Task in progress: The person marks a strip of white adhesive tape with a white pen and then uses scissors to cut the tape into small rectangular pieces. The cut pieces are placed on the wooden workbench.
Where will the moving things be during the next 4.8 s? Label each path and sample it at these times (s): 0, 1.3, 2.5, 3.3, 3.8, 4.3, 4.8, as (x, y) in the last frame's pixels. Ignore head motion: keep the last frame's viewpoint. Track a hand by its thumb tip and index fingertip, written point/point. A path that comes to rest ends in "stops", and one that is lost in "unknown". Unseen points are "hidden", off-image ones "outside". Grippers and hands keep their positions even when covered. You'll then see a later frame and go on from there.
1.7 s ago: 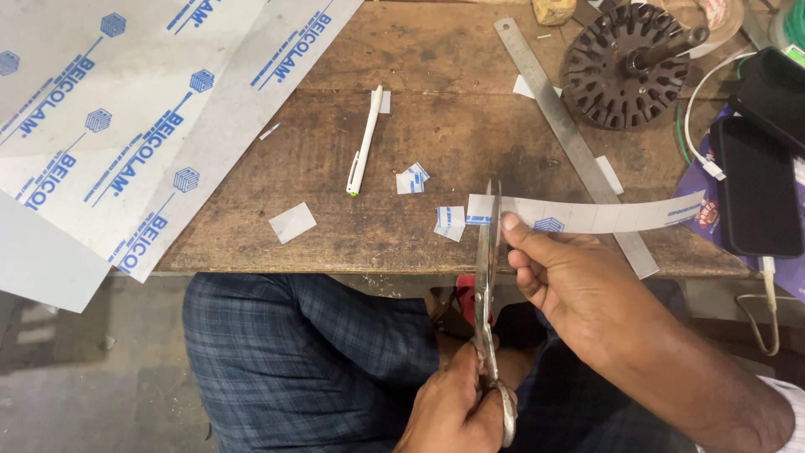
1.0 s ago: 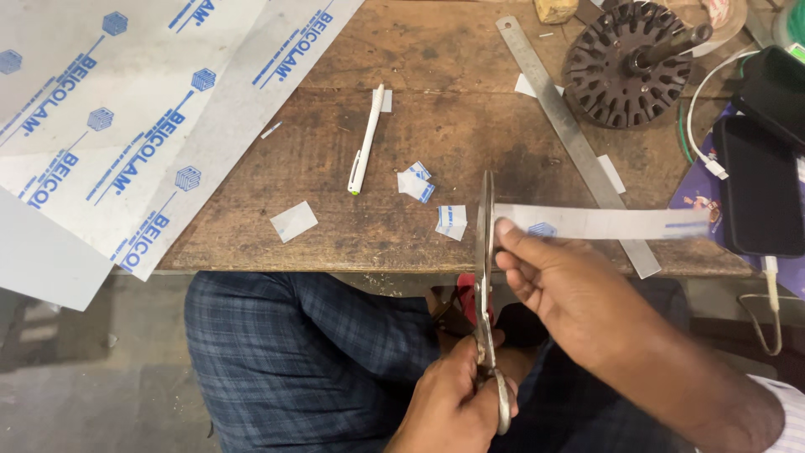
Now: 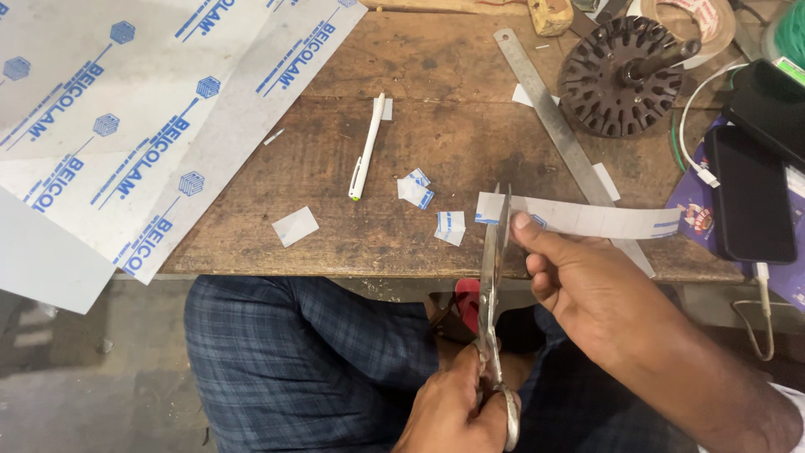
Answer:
right hand: (525, 225)/(518, 236) (518, 227)/(513, 238) (542, 218)/(528, 231) (529, 230)/(521, 245) (524, 231)/(518, 241) (535, 219)/(525, 231) (541, 222)/(528, 226)

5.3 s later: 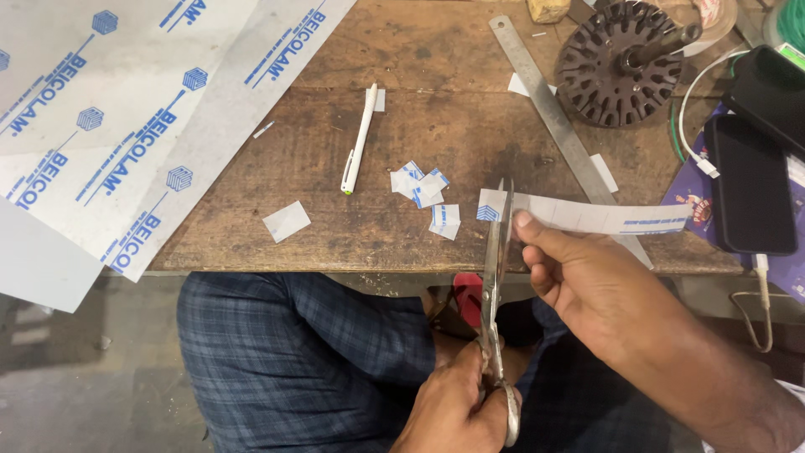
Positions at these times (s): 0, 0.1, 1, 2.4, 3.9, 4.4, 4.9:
left hand: (509, 397)/(504, 373) (509, 397)/(503, 375) (499, 392)/(499, 360) (508, 398)/(498, 350) (497, 389)/(505, 353) (502, 389)/(502, 351) (512, 399)/(508, 368)
right hand: (525, 224)/(517, 236) (526, 224)/(518, 236) (523, 225)/(518, 234) (536, 214)/(524, 222) (524, 224)/(516, 235) (537, 212)/(528, 219) (536, 223)/(519, 230)

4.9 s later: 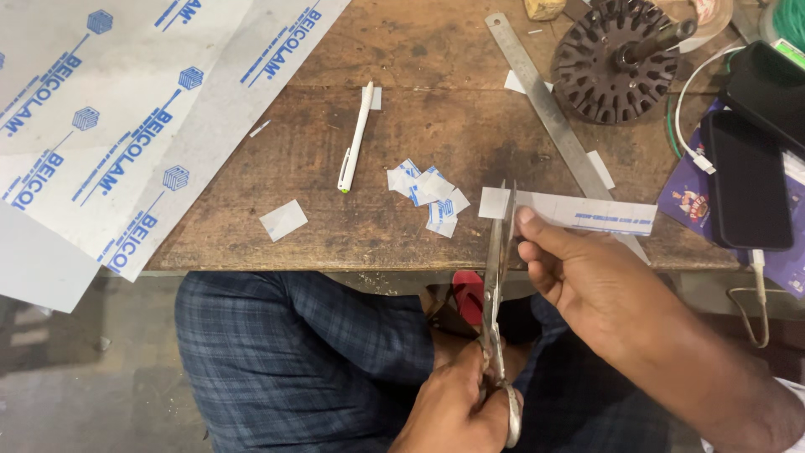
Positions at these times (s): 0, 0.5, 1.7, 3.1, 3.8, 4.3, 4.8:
white tape strip with blue print: (569, 211) (567, 215) (573, 207) (555, 214) (557, 205) (546, 212) (541, 212)
left hand: (510, 399)/(506, 367) (504, 396)/(501, 369) (505, 394)/(501, 350) (503, 387)/(508, 368) (509, 400)/(503, 377) (507, 397)/(498, 371) (500, 394)/(502, 369)
right hand: (533, 222)/(516, 229) (530, 223)/(516, 232) (542, 211)/(529, 221) (525, 223)/(517, 232) (544, 208)/(531, 220) (531, 223)/(523, 234) (528, 226)/(518, 236)

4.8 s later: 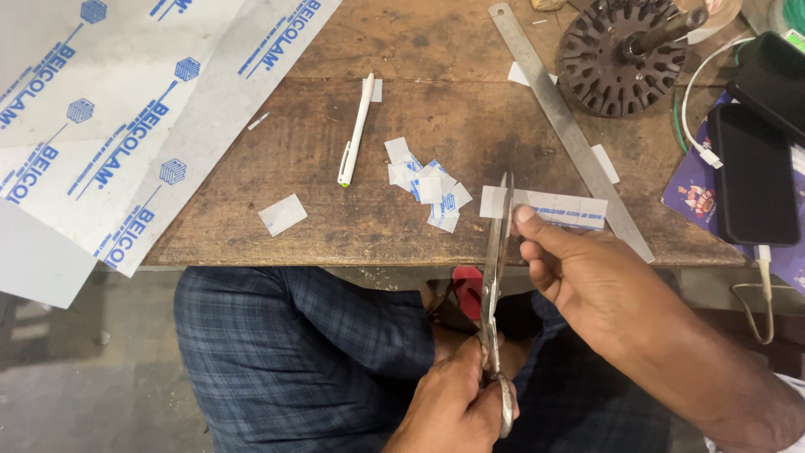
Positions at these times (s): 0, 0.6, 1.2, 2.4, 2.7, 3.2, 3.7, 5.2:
white tape strip with blue print: (543, 208) (536, 213) (555, 198) (540, 209) (539, 208) (536, 208) (550, 199) (526, 208)
left hand: (500, 390)/(502, 365) (498, 387)/(503, 361) (496, 385)/(491, 338) (487, 387)/(481, 340) (486, 387)/(486, 341) (489, 385)/(491, 344) (487, 389)/(485, 345) (486, 382)/(483, 343)
right hand: (530, 222)/(520, 232) (521, 226)/(515, 235) (541, 203)/(526, 217) (535, 220)/(527, 230) (532, 220)/(529, 227) (527, 219)/(520, 228) (546, 203)/(528, 216) (533, 222)/(522, 226)

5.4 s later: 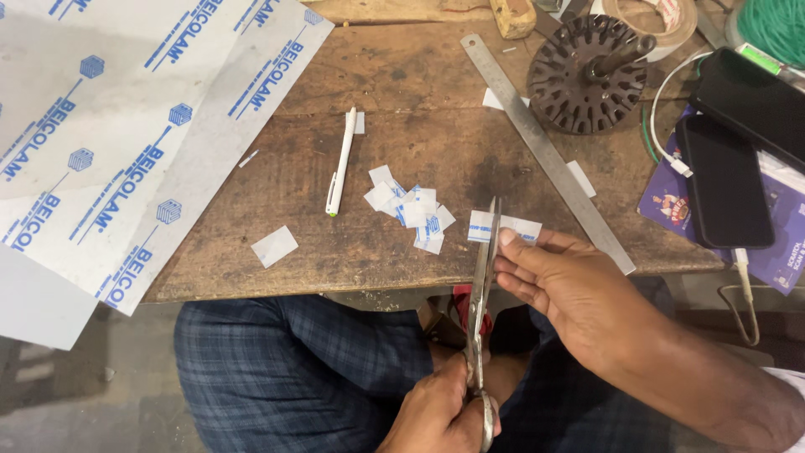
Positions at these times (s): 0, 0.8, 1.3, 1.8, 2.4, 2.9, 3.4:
large metal scissors: (477, 325) (469, 333) (473, 328) (474, 326) (473, 324) (369, 225) (304, 163)
left hand: (480, 404)/(478, 363) (473, 412)/(471, 368) (472, 406)/(468, 379) (467, 404)/(468, 375) (483, 402)/(482, 362) (351, 310)/(332, 278) (383, 235)/(394, 183)
right hand: (511, 243)/(502, 246) (526, 235)/(509, 237) (519, 245)/(509, 242) (518, 245)/(507, 244) (509, 246)/(495, 245) (507, 204)/(494, 218) (712, 50)/(693, 88)

